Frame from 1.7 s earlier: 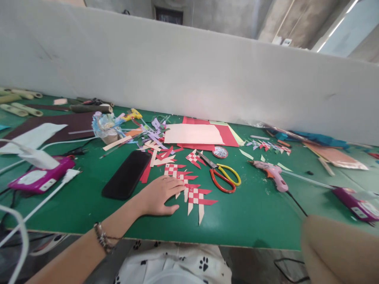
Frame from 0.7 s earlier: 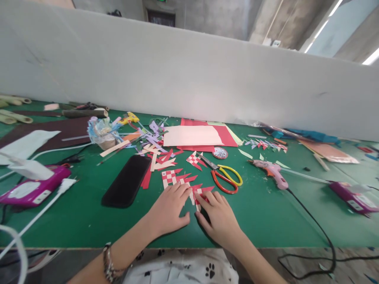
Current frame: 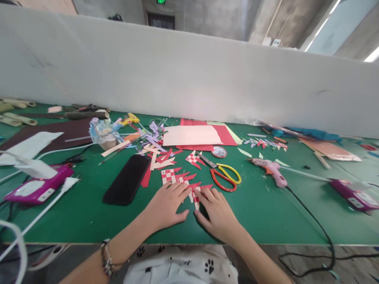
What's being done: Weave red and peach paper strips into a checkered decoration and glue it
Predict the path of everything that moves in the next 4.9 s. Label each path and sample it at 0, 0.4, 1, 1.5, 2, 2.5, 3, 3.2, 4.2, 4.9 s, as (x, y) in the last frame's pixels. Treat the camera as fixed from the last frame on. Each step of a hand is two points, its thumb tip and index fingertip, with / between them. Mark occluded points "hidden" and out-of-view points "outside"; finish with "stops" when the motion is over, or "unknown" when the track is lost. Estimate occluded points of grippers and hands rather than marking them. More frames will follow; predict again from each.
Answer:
long red and peach woven paper decoration: (184, 181) (184, 182) (187, 187) (189, 187) (192, 182) (190, 183) (187, 174) (188, 171) (187, 174) (186, 175)
left hand: (188, 211)/(193, 192) (188, 212)/(193, 195) (188, 196)/(192, 183) (190, 187)/(186, 188) (191, 183)/(186, 185) (191, 183)/(187, 182) (190, 163)/(187, 168) (191, 159)/(189, 162) (190, 161)/(188, 166) (192, 164)/(187, 169)
right hand: (197, 210)/(193, 192) (197, 210)/(194, 192) (200, 206)/(203, 183) (209, 195)/(210, 184) (207, 188)/(204, 180) (204, 182)/(195, 179) (202, 164)/(198, 159) (197, 161)/(194, 163) (196, 163)/(193, 164) (193, 165)/(190, 164)

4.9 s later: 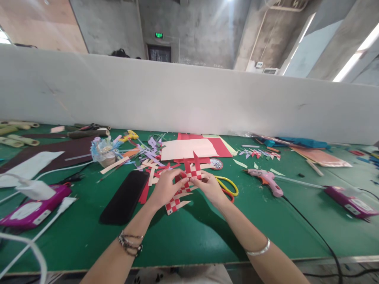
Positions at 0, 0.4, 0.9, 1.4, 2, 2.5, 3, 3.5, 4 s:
long red and peach woven paper decoration: (184, 189) (187, 184) (191, 172) (178, 160) (169, 179) (182, 171) (187, 182) (184, 177) (175, 170)
left hand: (189, 177)/(185, 183) (186, 178)/(183, 165) (183, 181)/(180, 164) (157, 156)/(152, 149) (164, 157)/(160, 155) (159, 158)/(172, 157) (189, 181)/(189, 177) (190, 182)/(187, 184) (180, 169)/(176, 173)
right hand: (191, 178)/(187, 178) (198, 172)/(195, 173) (208, 164)/(208, 166) (212, 162)/(209, 162) (180, 199)/(177, 186) (184, 188)/(183, 187) (189, 181)/(186, 177) (191, 178)/(189, 179) (263, 177)/(268, 177)

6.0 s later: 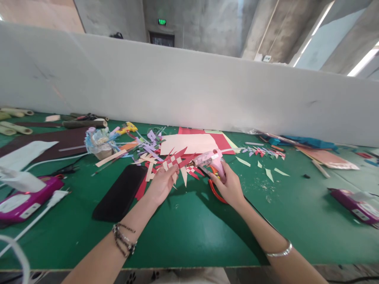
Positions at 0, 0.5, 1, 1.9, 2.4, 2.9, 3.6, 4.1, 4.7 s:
pink hot glue gun: (209, 159) (210, 160) (210, 160) (210, 159) (209, 160) (209, 160) (209, 160) (214, 158) (222, 164)
right hand: (211, 174)/(216, 163) (212, 173)/(216, 162) (213, 173)/(216, 162) (214, 173)/(216, 161) (214, 173)/(217, 162) (213, 174)/(216, 161) (213, 174)/(216, 161) (213, 173)/(220, 165) (213, 176)/(225, 171)

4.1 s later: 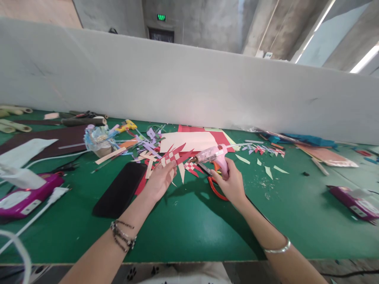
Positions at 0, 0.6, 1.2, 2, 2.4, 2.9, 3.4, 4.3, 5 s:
pink hot glue gun: (213, 155) (221, 161) (219, 163) (221, 164) (221, 164) (221, 165) (221, 165) (223, 164) (225, 163)
left hand: (178, 161)/(174, 159) (175, 162)/(174, 163) (177, 160)/(172, 164) (178, 161)/(171, 167) (175, 162)/(166, 162) (176, 162)/(168, 162) (177, 161)/(168, 162) (177, 161)/(170, 167) (177, 161)/(170, 166)
right hand: (212, 170)/(219, 162) (212, 173)/(224, 168) (213, 172)/(222, 166) (216, 173)/(223, 170) (217, 173)/(222, 172) (217, 174)/(222, 173) (217, 174)/(222, 174) (219, 172)/(224, 171) (220, 172)/(225, 172)

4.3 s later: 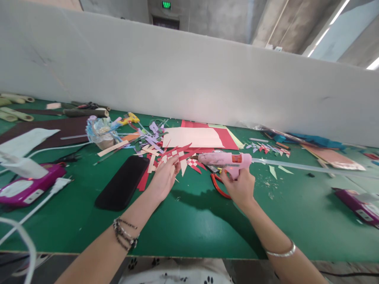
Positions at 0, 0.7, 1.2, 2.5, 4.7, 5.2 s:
long red and peach woven paper decoration: (171, 158) (171, 158) (170, 157) (168, 156) hidden (165, 152)
small red and peach woven paper piece: (192, 163) (192, 163) (192, 163) (192, 163) (196, 173) (209, 160)
pink hot glue gun: (229, 161) (231, 160) (232, 159) (270, 154) (270, 169) (270, 169)
right hand: (224, 169)/(228, 168) (225, 169)/(230, 169) (226, 168)/(233, 171) (260, 164)/(267, 166) (199, 174)/(204, 155) (208, 159)/(207, 166)

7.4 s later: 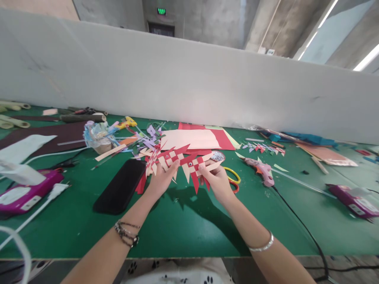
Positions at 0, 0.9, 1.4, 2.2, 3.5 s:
right hand: (199, 166)/(200, 171) (199, 166)/(200, 171) (199, 165)/(200, 171) (198, 168)/(197, 169) (193, 171)/(190, 167)

